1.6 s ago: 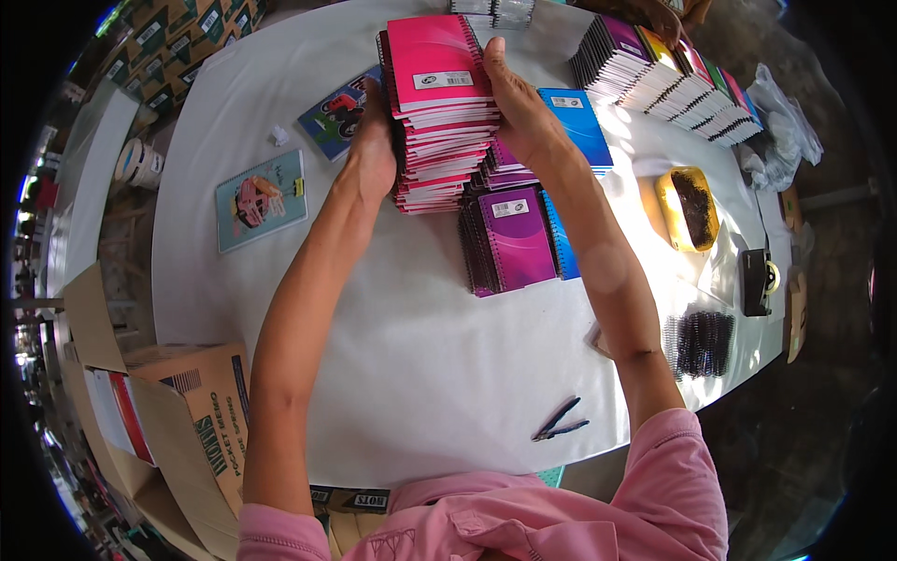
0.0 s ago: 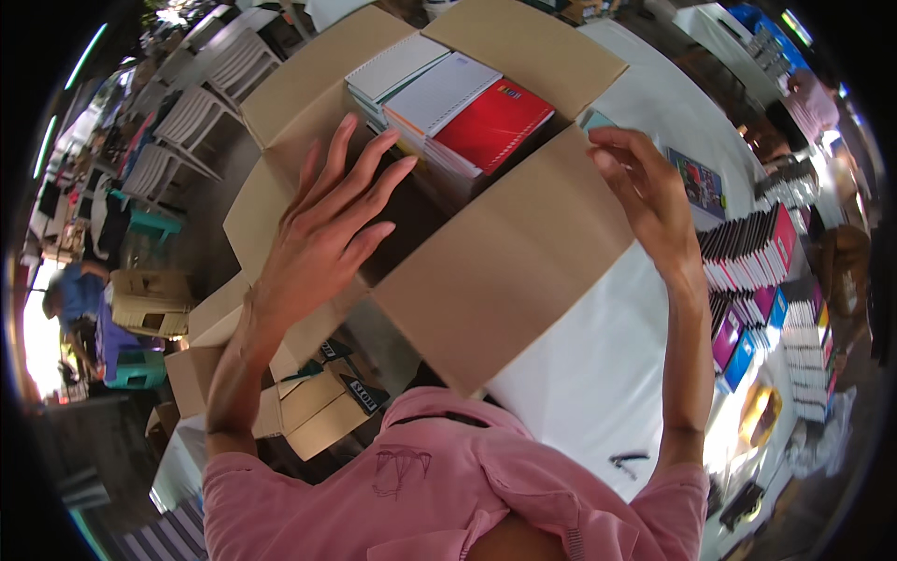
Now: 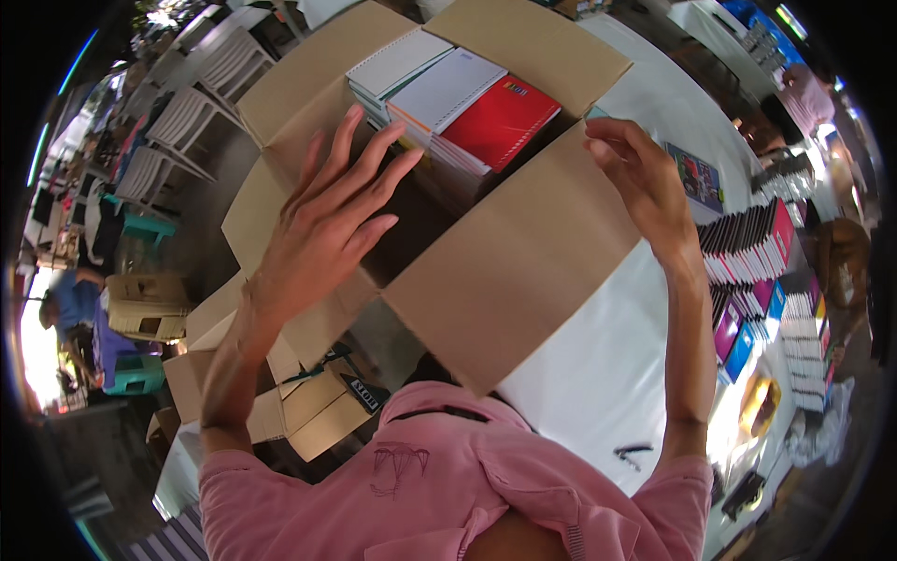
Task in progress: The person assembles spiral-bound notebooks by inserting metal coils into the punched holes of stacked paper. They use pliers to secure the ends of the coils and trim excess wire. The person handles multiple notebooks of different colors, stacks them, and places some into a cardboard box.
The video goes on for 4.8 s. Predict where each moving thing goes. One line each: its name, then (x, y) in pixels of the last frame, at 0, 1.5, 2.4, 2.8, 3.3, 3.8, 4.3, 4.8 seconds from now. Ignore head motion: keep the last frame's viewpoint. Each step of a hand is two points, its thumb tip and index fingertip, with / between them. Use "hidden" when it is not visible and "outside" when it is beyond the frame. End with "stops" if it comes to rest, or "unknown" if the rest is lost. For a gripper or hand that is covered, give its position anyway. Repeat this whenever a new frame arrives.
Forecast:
stack of red notebooks: (500, 123) (492, 114) (488, 112) (493, 116) (514, 111) (506, 109) stops
left hand: (379, 221)/(412, 154) (440, 127)/(471, 101) (439, 121)/(470, 95) (441, 131)/(471, 92) (478, 185)/(517, 204) (464, 162)/(506, 183) (459, 161)/(505, 191) (477, 181)/(517, 196)
right hand: (597, 146)/(593, 131) (496, 79)/(533, 92) (483, 95)/(509, 97) (480, 101)/(506, 109) (505, 98)/(517, 104) (515, 92)/(515, 108) (516, 91)/(513, 104) (521, 91)/(515, 112)

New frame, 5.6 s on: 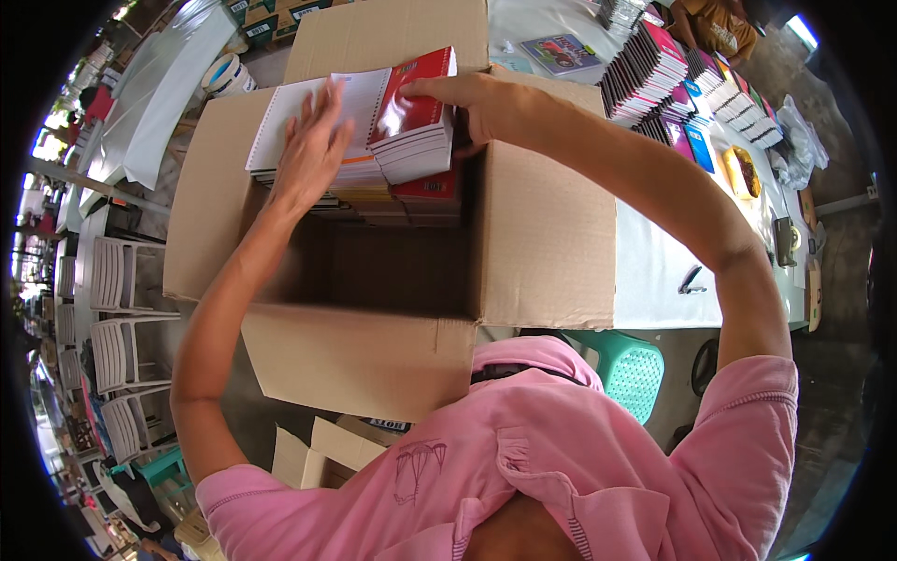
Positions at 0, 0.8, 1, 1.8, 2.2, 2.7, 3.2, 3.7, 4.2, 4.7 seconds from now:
stack of red notebooks: (416, 112) (692, 217) (671, 229) (672, 230) (670, 226) (684, 237) (676, 223) (687, 225) stops
stack of red notebooks: (426, 185) (426, 185) (426, 185) (426, 185) (426, 185) (426, 185) (426, 185) (426, 185) (468, 157) (467, 159)
left hand: (354, 121)/(344, 77) (319, 132)/(326, 99) (310, 133)/(312, 103) (301, 146)/(290, 109) (313, 141)/(301, 104) (317, 130)/(298, 102) (309, 151)/(294, 113) (349, 132)/(335, 94) (361, 169)/(364, 118) (363, 160)/(369, 123)
right hand: (390, 88)/(417, 106) (697, 211)/(682, 211) (680, 224)/(665, 228) (676, 222)/(664, 230) (677, 219)/(660, 227) (691, 236)/(678, 225) (684, 224)/(667, 211) (584, 105)/(541, 96) (443, 130)/(457, 147) (440, 121)/(445, 142)

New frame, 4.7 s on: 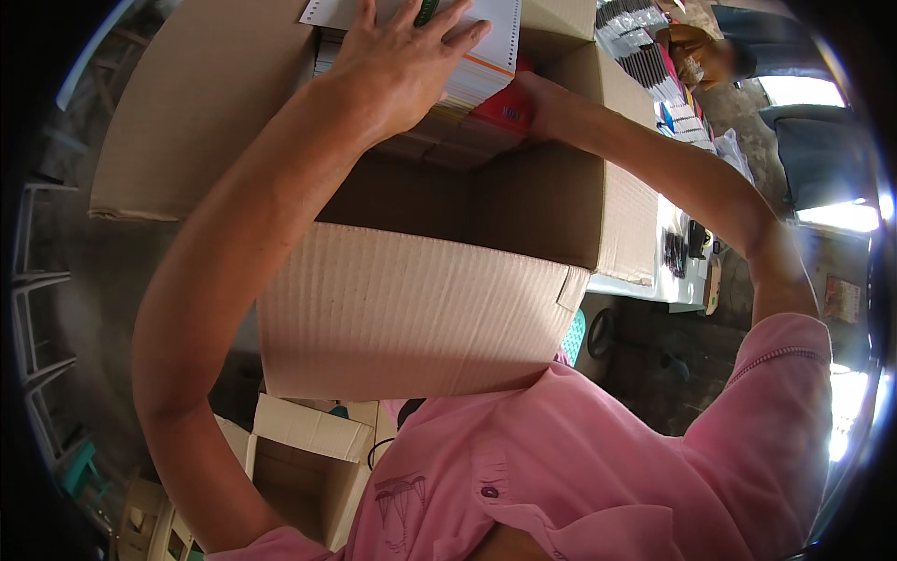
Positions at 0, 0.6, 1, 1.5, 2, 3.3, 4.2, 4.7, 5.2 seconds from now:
stack of red notebooks: (505, 104) (509, 95) (518, 91) (700, 159) (592, 187) hidden hidden hidden hidden
stack of red notebooks: hidden hidden hidden (490, 115) (490, 115) (482, 151) (480, 148) (464, 146) (462, 147)
yellow-orange notebook cover: (336, 11) (336, 11) (336, 11) (336, 11) (336, 11) outside outside (507, 3) (496, 16)
left hand: (460, 66)/(466, 30) (440, 66)/(461, 30) (417, 61)/(465, 25) (377, 49)/(464, 21) (360, 47)/(432, 13) (427, 68)/outside outside outside outside
right hand: (495, 58)/(481, 80) (494, 66)/(483, 80) (499, 61)/(500, 70) (679, 205)/(728, 152) (606, 177)/(591, 182) (479, 125)/(481, 132) (475, 126)/(479, 133) (459, 123)/(464, 130) (454, 120)/(460, 126)

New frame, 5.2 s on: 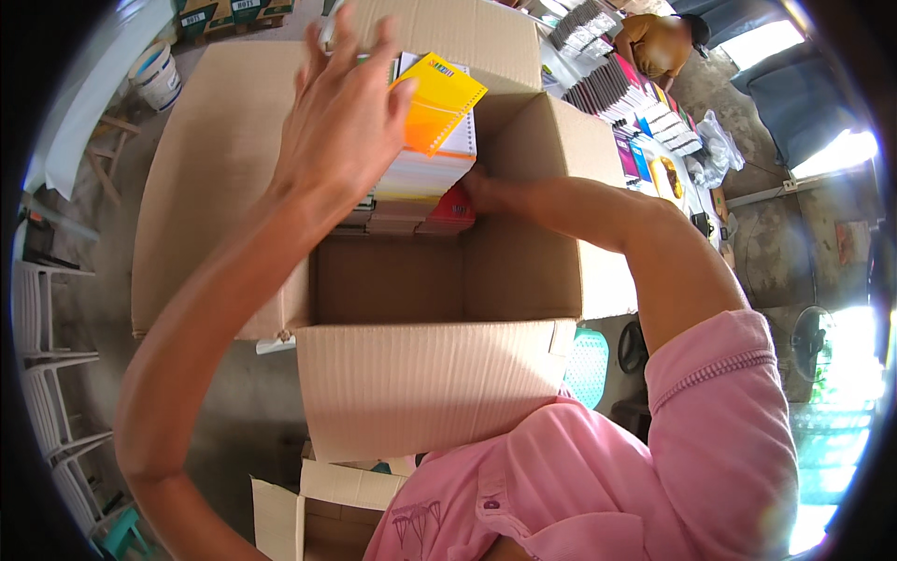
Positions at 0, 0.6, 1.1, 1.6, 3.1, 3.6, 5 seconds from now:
stack of red notebooks: (451, 206) (459, 197) (460, 196) (499, 155) (625, 211) stops
yellow-orange notebook cover: (439, 102) (449, 104) (453, 105) (453, 107) (418, 107) (450, 113) (454, 102)
left hand: (410, 87)/(397, 32) (461, 139)/(473, 92) (450, 135)/(465, 90) (426, 129)/(448, 86) (397, 141)/(427, 100) (445, 134)/(453, 95) (475, 122)/(485, 88)
right hand: (437, 185)/(445, 188) (438, 165)/(448, 171) (440, 156)/(450, 162) (464, 132)/(476, 130) (666, 205)/(659, 208) (458, 188)/(451, 175) (431, 189)/(444, 182)

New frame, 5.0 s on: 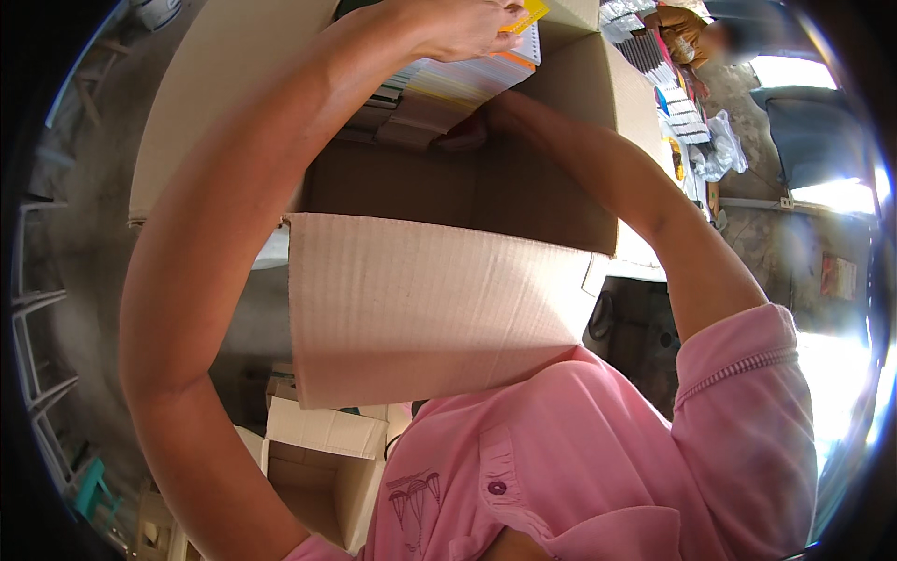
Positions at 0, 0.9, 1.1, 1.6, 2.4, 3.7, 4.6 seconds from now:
stack of red notebooks: (641, 178) (641, 178) (641, 178) (641, 178) (626, 177) (621, 171) (569, 168)
stack of red notebooks: (462, 135) (719, 199) (674, 199) (635, 180) (658, 186) (648, 188) (652, 191)
yellow-orange notebook cover: (524, 17) (507, 3) stops
left hand: (545, 40)/(556, 15) (560, 28)/outside (700, 250)/(706, 184) (650, 227)/(655, 193) (605, 175)/(593, 153) (618, 196)/(632, 178) (572, 147)/(549, 150)
right hand: (451, 113)/(464, 110) (718, 209)/(713, 177) (677, 207)/(663, 180) (634, 188)/(620, 166) (639, 181)/(638, 186) (630, 176)/(628, 163) (632, 227)/(639, 216)

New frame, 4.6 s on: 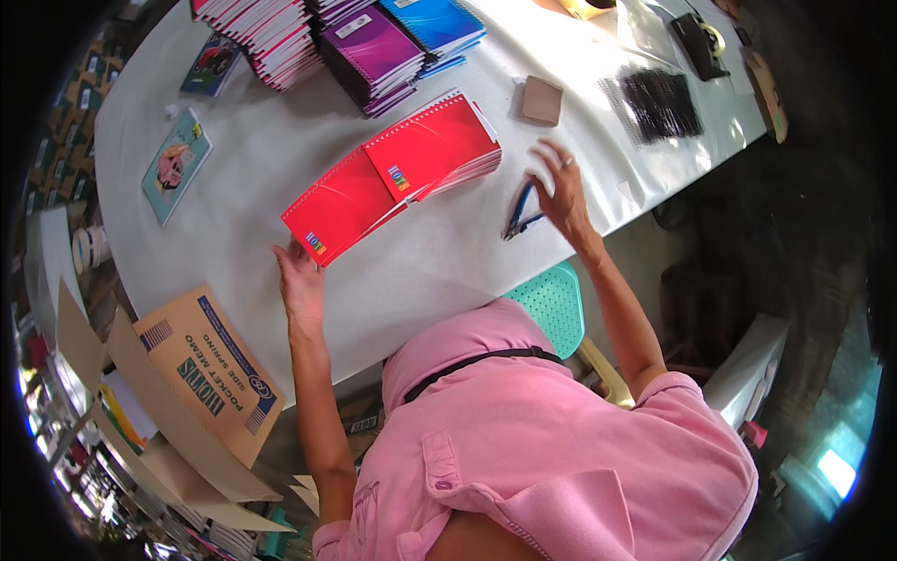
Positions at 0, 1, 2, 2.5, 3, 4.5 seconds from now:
stack of red notebooks: (341, 208) (314, 258) (336, 171) (377, 174) stops
blue-handled pliers: (520, 213) (520, 213) (520, 213) (576, 162) hidden (579, 169)
left hand: (275, 243)/(299, 223) (321, 250)/(312, 243) (324, 233)/(303, 215) (486, 149)/(463, 100) (500, 161)/(504, 125) (529, 248)/(516, 217)
right hand: (525, 177)/(527, 150) (608, 183)/(610, 164) (603, 179)/(603, 161) (560, 168)/(564, 144) (577, 153)/(558, 152) (587, 130)/(577, 122)

